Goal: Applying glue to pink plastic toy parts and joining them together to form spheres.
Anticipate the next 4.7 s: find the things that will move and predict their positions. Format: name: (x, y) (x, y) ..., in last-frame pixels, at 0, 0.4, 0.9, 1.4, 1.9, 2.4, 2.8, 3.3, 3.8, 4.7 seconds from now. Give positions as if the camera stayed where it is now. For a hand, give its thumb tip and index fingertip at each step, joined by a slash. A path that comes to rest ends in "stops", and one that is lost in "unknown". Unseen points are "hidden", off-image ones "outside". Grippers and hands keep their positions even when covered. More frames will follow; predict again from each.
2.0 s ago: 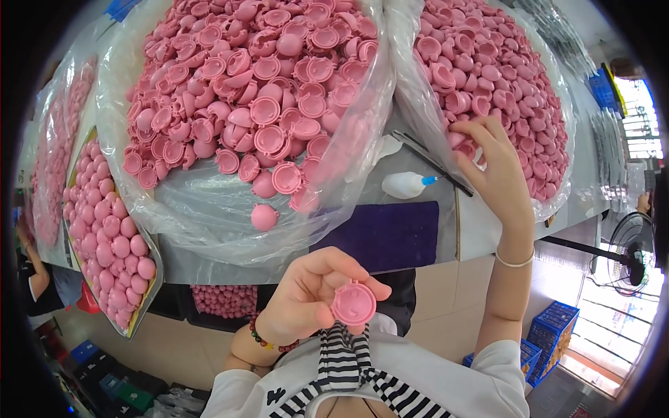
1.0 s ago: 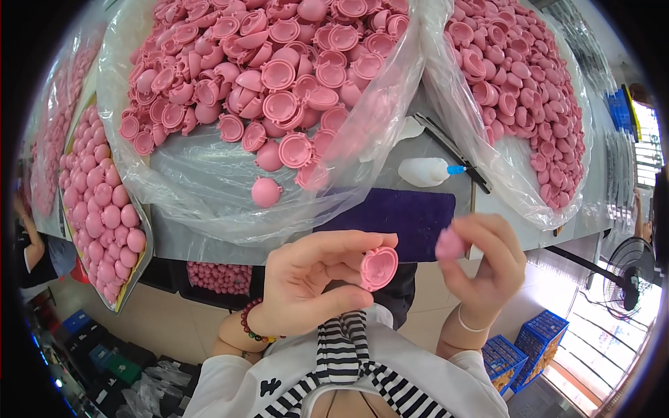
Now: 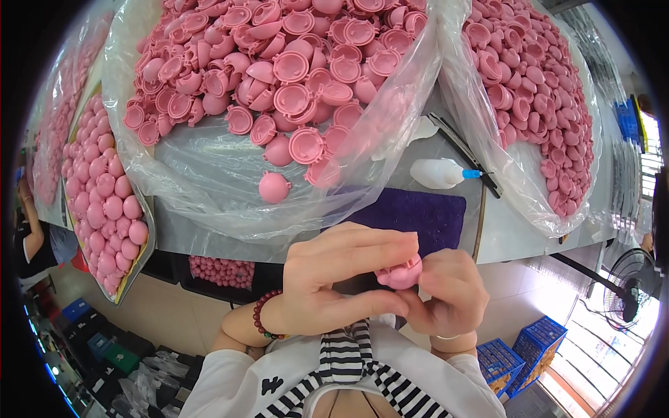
white glue bottle with blue nozzle: (439, 173) (439, 173) (476, 186) (508, 235) (476, 245) (476, 275) (436, 289) (482, 332) (478, 337) (505, 253)
pink rimmed half shell: (397, 268) (391, 271) (361, 288) (303, 388) (91, 171) hidden hidden hidden hidden hidden
pink rimmed half shell: hidden hidden hidden hidden hidden (191, 177) (375, 272) (379, 273) (382, 276) (374, 260)
left hand: (398, 305)/(406, 244) (397, 299)/(403, 248) (308, 317)/(389, 268) (282, 396)/(316, 363) (111, 164)/(95, 146) (204, 186)/(193, 164) (374, 293)/(386, 248) (363, 303)/(374, 241) (369, 315)/(375, 250) (375, 288)/(372, 261)
right hand: (393, 280)/(417, 273) (396, 282)/(416, 280) (459, 197)/(478, 176) (509, 242)/(510, 213) (467, 249)/(478, 220) (474, 292)/(469, 245) (449, 318)/(427, 250) (467, 395)/(470, 301) (462, 397)/(458, 298) (490, 276)/(508, 218)

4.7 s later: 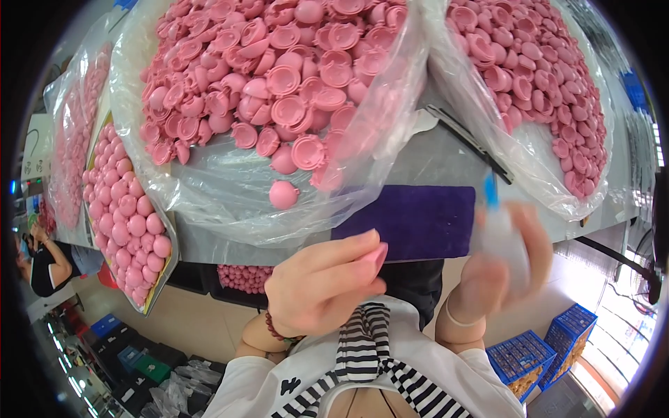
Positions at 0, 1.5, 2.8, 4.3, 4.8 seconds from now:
white glue bottle with blue nozzle: (502, 242) (428, 161) stops
pink rimmed half shell: (376, 259) (387, 294) (375, 289) (413, 274) (396, 277)
pink domed cap: hidden (446, 225) (484, 277) (427, 274) (401, 282)
left hand: (381, 286)/(371, 260) (359, 301)/(392, 250) (359, 287)/(383, 262) (412, 310)/(417, 249) (404, 312)/(407, 255)
right hand: (492, 267)/(508, 204) (453, 245)/(459, 213) (456, 306)/(489, 244) (399, 289)/(432, 259) (399, 284)/(419, 284)

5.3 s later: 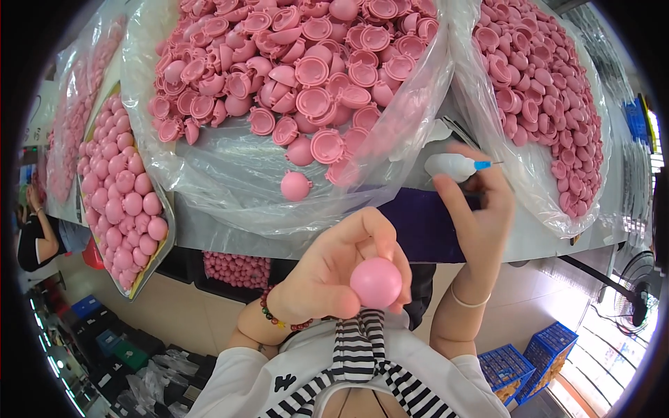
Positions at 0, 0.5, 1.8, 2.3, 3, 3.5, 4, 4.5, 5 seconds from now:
white glue bottle with blue nozzle: (452, 167) (517, 243) (470, 270) (511, 271) (501, 331) (504, 318) (499, 311) (456, 162) (456, 162)
pink rimmed half shell: (375, 283) (299, 326) hidden hidden hidden hidden hidden hidden hidden
pink rimmed half shell: hidden hidden (258, 194) (413, 267) (412, 270) (410, 271) (400, 262) (400, 286) (411, 284)
pink rimmed half shell: hidden hidden (274, 158) (253, 179) stops
left hand: (343, 322)/(408, 246) (281, 331)/(294, 294) (275, 199)/(267, 168) (402, 297)/(421, 225) (396, 298)/(406, 242) (391, 298)/(408, 242) (391, 283)/(397, 243) (371, 298)/(400, 258) (386, 309)/(412, 246)
right hand: (444, 185)/(470, 164) (507, 249)/(512, 220) (448, 292)/(454, 246) (524, 293)/(512, 236) (477, 394)/(478, 295) (479, 380)/(485, 282) (481, 376)/(492, 275) (473, 180)/(498, 143) (516, 158)/(519, 141)

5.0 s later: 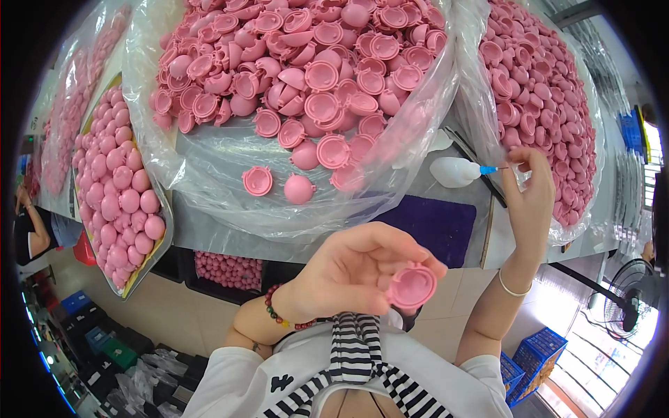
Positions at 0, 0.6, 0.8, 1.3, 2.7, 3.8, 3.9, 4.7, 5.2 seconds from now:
white glue bottle with blue nozzle: (457, 171) (457, 171) (457, 171) (457, 171) (502, 212) (493, 256) (482, 272) (489, 327) (485, 321)
pink rimmed half shell: (412, 286) (395, 275) (400, 276) (404, 265) (372, 286) hidden hidden hidden hidden
pink rimmed half shell: (257, 181) (257, 181) (257, 181) (257, 181) (257, 181) (258, 178) (299, 256) (405, 273) (403, 275)
pink domed cap: hidden (521, 163) (524, 203) (450, 252) hidden hidden hidden hidden hidden
left hand: (388, 311)/(413, 251) (373, 283)/(397, 238) (386, 289)/(403, 237) (389, 289)/(394, 228) (337, 321)/(396, 254) (260, 181)/(254, 170) (288, 250)/(286, 241) (393, 296)/(400, 246) (393, 300)/(399, 250)
right hand: (510, 167)/(514, 150) (515, 166)/(526, 152) (503, 207)/(522, 190) (444, 266)/(461, 235) (481, 213)/(494, 190) (482, 263)/(488, 230) (471, 291)/(472, 243) (466, 382)/(466, 295) (467, 378)/(467, 291)

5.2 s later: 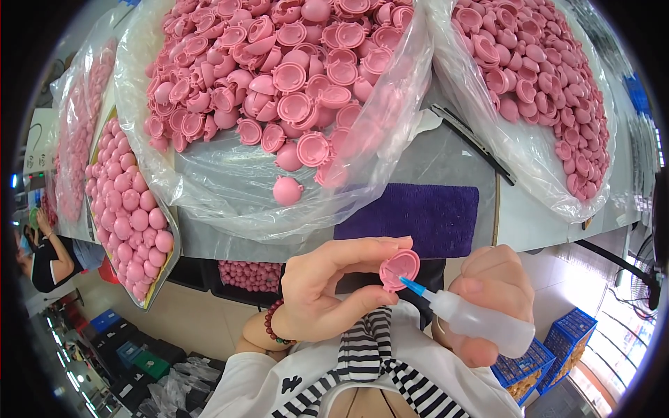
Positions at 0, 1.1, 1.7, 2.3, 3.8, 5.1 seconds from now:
white glue bottle with blue nozzle: (483, 322) (446, 156) (446, 156) (446, 156) (446, 156) (512, 226)
pink rimmed half shell: (399, 270) (390, 299) (403, 265) (418, 271) (399, 268) (86, 206)
pink domed cap: hidden hidden (510, 227) (433, 269) (407, 274) hidden
left hand: (391, 297)/(391, 243) (344, 304)/(375, 257) (390, 292)/(395, 236) (416, 286)/(418, 252) (408, 307)/(410, 247) (100, 200)/(87, 188)
right hand: (464, 385)/(466, 287) (529, 148)/(534, 122) (485, 234)/(510, 195) (411, 299)/(440, 237) (412, 279)/(426, 277) (508, 231)/(512, 197)

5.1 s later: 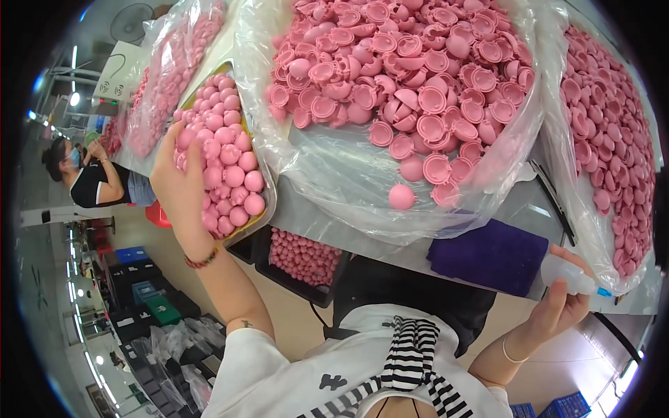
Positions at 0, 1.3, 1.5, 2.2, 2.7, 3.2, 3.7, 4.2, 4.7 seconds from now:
white glue bottle with blue nozzle: (568, 277) (527, 289) (555, 294) (544, 335) (556, 323) (569, 257) (541, 204) stops
pink rimmed half shell: hidden (472, 272) (479, 283) (478, 282) (478, 283) (474, 268) (471, 297) (473, 299) (477, 296)
pink domed cap: (602, 199) (602, 199) (602, 199) (602, 199) (602, 199) (602, 199) (602, 199) (601, 206) (610, 226)
left hand: (200, 139)/(188, 122) (471, 287)/(487, 238) (460, 311)/(488, 251) (464, 305)/(473, 249) (460, 307)/(481, 255) (461, 282)/(478, 258) (443, 294)/(491, 272) (456, 298)/(487, 267) (446, 298)/(494, 262)
right hand: (563, 281)/(571, 255) (510, 315)/(507, 271) (560, 315)/(551, 266) (510, 403)/(527, 313) (520, 391)/(537, 298) (553, 270)/(574, 238) (592, 227)/(598, 207) (600, 219)/(607, 200) (602, 221)/(618, 215)

